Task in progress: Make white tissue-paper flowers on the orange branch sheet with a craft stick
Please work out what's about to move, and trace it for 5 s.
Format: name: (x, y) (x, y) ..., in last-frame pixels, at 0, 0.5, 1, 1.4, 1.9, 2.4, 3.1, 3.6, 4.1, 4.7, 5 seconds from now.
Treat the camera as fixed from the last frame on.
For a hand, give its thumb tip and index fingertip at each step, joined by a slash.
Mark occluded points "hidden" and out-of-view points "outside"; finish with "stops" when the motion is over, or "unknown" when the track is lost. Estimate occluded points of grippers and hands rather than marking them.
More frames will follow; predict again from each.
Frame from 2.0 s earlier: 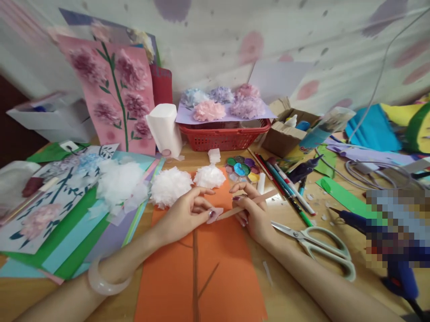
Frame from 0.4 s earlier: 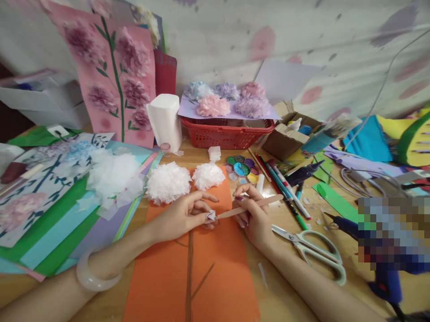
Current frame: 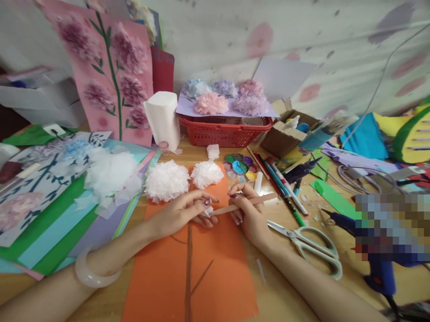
wooden craft stick: (243, 204) (244, 206) (241, 179) (234, 178) (236, 185) (233, 183) (236, 185) (246, 186) stops
small white tissue square: (208, 211) (209, 213) (206, 204) (208, 184) (207, 184) (208, 184) hidden hidden hidden hidden hidden
left hand: (206, 206)/(210, 206) (207, 216)/(207, 207) (202, 203)/(197, 202) (197, 180)/(200, 181) (196, 178)/(199, 181) (194, 182)/(197, 183) (183, 215)/(194, 212) (168, 215)/(195, 211) (116, 179)/(134, 173) (110, 168)/(108, 166) (101, 163)/(96, 165)
right hand: (224, 198)/(224, 196) (230, 196)/(230, 194) (226, 172)/(224, 169) (224, 169)/(221, 167) (224, 176)/(221, 171) (221, 175)/(219, 171) (221, 175)/(219, 172) (230, 178)/(231, 172) stops

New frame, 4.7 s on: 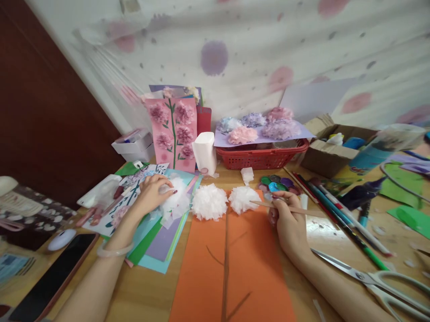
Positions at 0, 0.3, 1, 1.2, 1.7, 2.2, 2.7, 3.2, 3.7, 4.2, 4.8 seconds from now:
wooden craft stick: (284, 207) (284, 208) (277, 224) (274, 224) (270, 228) (272, 226) (277, 227) (271, 229) (274, 228) (288, 210) (275, 203)
small white tissue square: hidden (169, 185) (246, 236) (243, 238) (241, 242) (241, 238) (241, 238) (239, 239) (238, 239) (239, 238) (251, 213)
left hand: (166, 190)/(164, 189) (162, 187)/(158, 188) (239, 234)/(233, 216) (236, 236)/(233, 217) (237, 232)/(236, 220) (236, 236)/(236, 219) (237, 241)/(236, 217) (236, 234)/(239, 219) (235, 236)/(239, 220) (238, 238)/(235, 222) (243, 213)/(241, 197)
right hand: (266, 199)/(268, 197) (266, 198)/(269, 197) (257, 216)/(253, 212) (253, 220)/(250, 215) (252, 218)/(249, 215) (256, 216)/(252, 214) (260, 217)/(255, 212) (250, 223)/(245, 216) (252, 223)/(247, 216) (268, 203)/(264, 196) (262, 191)/(260, 193)

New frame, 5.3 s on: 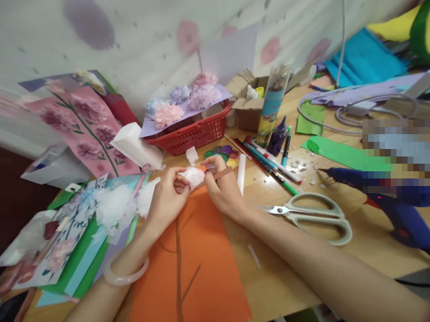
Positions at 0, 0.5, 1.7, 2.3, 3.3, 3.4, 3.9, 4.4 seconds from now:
wooden craft stick: (219, 174) (215, 175) (212, 177) (210, 176) (212, 178) (213, 178) (213, 176) (218, 175)
left hand: (181, 187)/(179, 173) (181, 184)/(180, 171) (178, 226)/(181, 209) (188, 240)/(195, 222) (184, 237)/(192, 221) stops

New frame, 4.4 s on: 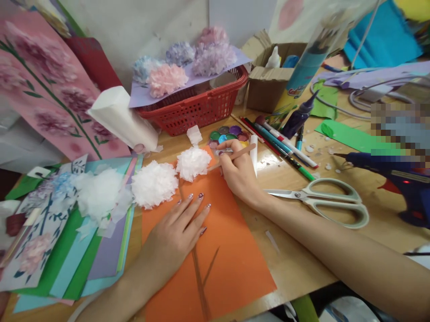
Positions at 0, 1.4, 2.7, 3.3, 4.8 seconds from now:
wooden craft stick: (231, 158) (227, 167) (230, 166) (226, 165) (230, 156)
left hand: (192, 226)/(201, 208) (192, 226)/(200, 208) (190, 225)/(201, 207) (189, 226)/(200, 207) (183, 184)/(183, 184)
right hand: (216, 155)/(212, 150) (209, 160)/(205, 157) (211, 159)/(205, 156) (209, 160)/(202, 155) (217, 153)/(213, 150)

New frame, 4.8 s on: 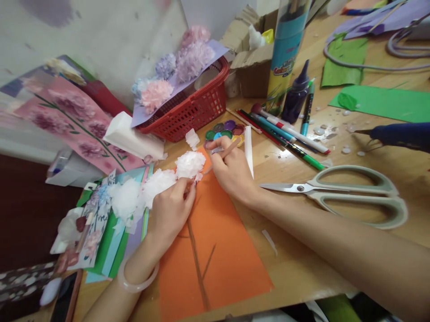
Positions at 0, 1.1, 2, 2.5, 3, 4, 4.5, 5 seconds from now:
wooden craft stick: (224, 153) (224, 156) (218, 189) stops
blue hot glue gun: (404, 136) (404, 136) (404, 136) (340, 188) (255, 257) (203, 222) (198, 213) (199, 211)
left hand: (183, 186)/(184, 186) (182, 198)/(176, 200) (166, 241)/(186, 229) (185, 193)/(189, 197) (191, 188)/(195, 190) (191, 174)/(192, 171) (191, 173)/(191, 171) (188, 175)/(189, 175)

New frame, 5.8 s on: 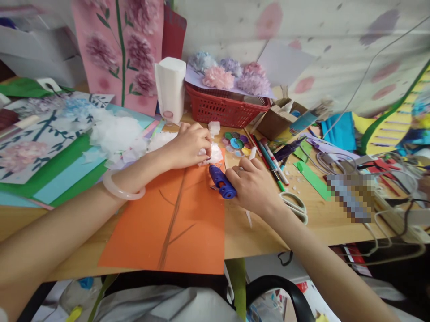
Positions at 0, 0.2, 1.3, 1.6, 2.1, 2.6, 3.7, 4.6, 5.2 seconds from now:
wooden craft stick: (230, 175) (230, 175) (230, 175) (230, 175) (230, 175) (229, 156) hidden hidden hidden
blue hot glue gun: (222, 181) (218, 180) (222, 163) (335, 179) (361, 198) (361, 198) (361, 198) (335, 198) hidden
left hand: (203, 156)/(202, 155) (202, 155)/(202, 156) (200, 154)/(201, 157) (200, 155)/(200, 160) (203, 152)/(201, 157) (185, 223)/(194, 216) (176, 218)/(196, 212) (177, 220)/(194, 215) (172, 219)/(194, 215)
right hand: (221, 181)/(223, 181) (218, 181)/(220, 182) (216, 164)/(219, 174) (310, 169)/(299, 183) (345, 189)/(358, 192) (229, 164)/(220, 163) unknown

